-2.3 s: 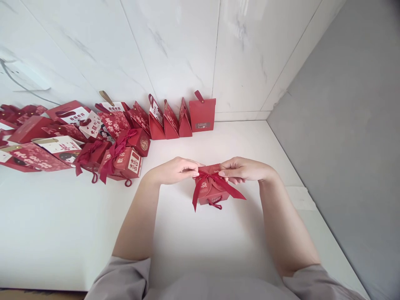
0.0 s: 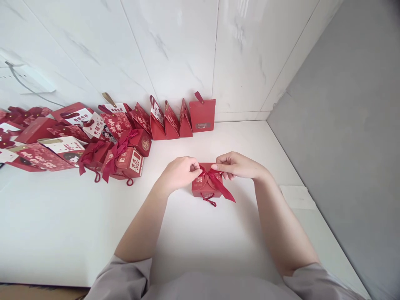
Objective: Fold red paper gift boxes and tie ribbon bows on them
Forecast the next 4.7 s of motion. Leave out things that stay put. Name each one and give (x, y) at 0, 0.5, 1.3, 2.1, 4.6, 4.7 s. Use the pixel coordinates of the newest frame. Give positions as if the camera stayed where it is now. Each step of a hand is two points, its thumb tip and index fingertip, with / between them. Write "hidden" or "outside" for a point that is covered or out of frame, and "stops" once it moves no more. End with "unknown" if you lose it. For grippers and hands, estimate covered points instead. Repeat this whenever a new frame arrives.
red gift box with ribbon bow: (207, 181) (207, 181) (207, 181) (203, 181) (212, 148) (212, 148)
left hand: (201, 170)/(199, 175) (201, 179)/(196, 181) (205, 169)/(196, 163) (188, 186)/(194, 165) (198, 159)/(199, 148) (193, 153)/(200, 147)
right hand: (213, 169)/(224, 175) (214, 171)/(225, 175) (210, 166)/(214, 162) (211, 162)/(210, 164) (221, 152)/(217, 146) (220, 152)/(216, 145)

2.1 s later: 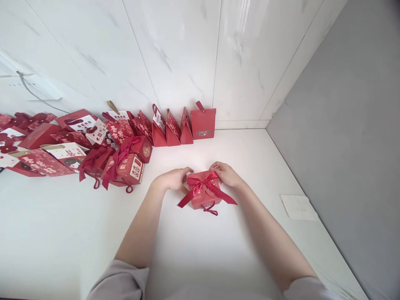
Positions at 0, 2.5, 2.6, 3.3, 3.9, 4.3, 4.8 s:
red gift box with ribbon bow: (204, 189) (213, 156) (214, 157) (205, 157) (209, 154) (203, 156) (204, 156)
left hand: (189, 194)/(195, 173) (199, 167)/(201, 156) (195, 161)/(201, 155) (196, 159)/(199, 162) (195, 158)/(202, 155) (193, 155)/(202, 151) (196, 155)/(204, 152)
right hand: (212, 171)/(212, 172) (223, 161)/(218, 154) (222, 161)/(217, 154) (218, 160)/(217, 151) (220, 157)/(214, 153) (217, 156)/(208, 157) (219, 155)/(209, 152)

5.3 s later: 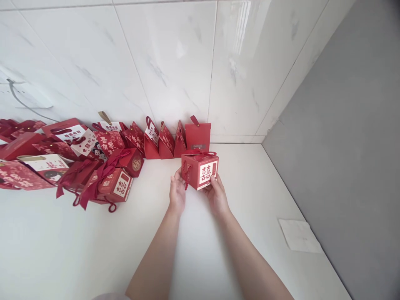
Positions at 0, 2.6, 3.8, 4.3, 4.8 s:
red gift box with ribbon bow: (200, 170) (210, 168) (198, 169) (200, 170) (189, 171)
left hand: (173, 175)/(185, 167) (197, 180)/(196, 168) (185, 173)/(192, 167) (183, 173)/(184, 165) (179, 174)/(188, 168)

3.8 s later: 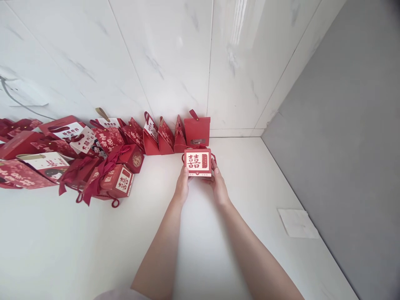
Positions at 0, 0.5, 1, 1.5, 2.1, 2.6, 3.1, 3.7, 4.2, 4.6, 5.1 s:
red gift box with ribbon bow: (198, 163) (200, 163) (189, 164) (181, 162) (189, 163) (192, 159) (197, 162) (192, 163) (203, 170) (195, 164) (193, 165)
left hand: (185, 167)/(192, 161) (183, 167)/(184, 159) (180, 167)/(189, 161) (168, 167)/(189, 164) (182, 166)/(190, 162) (202, 176)/(178, 159) unknown

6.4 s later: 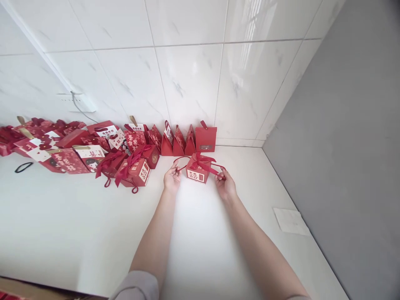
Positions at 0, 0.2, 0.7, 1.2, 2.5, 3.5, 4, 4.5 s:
red gift box with ribbon bow: (198, 169) (198, 175) (180, 209) (180, 212) (177, 210) (119, 268) outside outside
left hand: (176, 169)/(176, 161) (165, 169)/(167, 161) (167, 177)/(163, 170) (193, 210)/(195, 189) (182, 227)/(180, 187) (120, 299)/(103, 244) unknown
right hand: (222, 169)/(222, 169) (231, 172)/(232, 170) (222, 209)/(217, 207) (223, 209)/(218, 209) (221, 214)/(216, 219) (206, 242)/(204, 241) (209, 253)/(206, 251) (211, 241)/(211, 241)

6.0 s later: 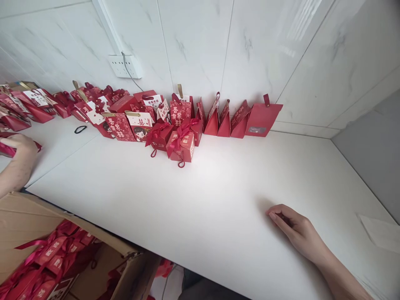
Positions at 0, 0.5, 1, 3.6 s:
right hand: (273, 215)/(270, 219) (273, 217)/(271, 224) (284, 222)/(277, 225) outside

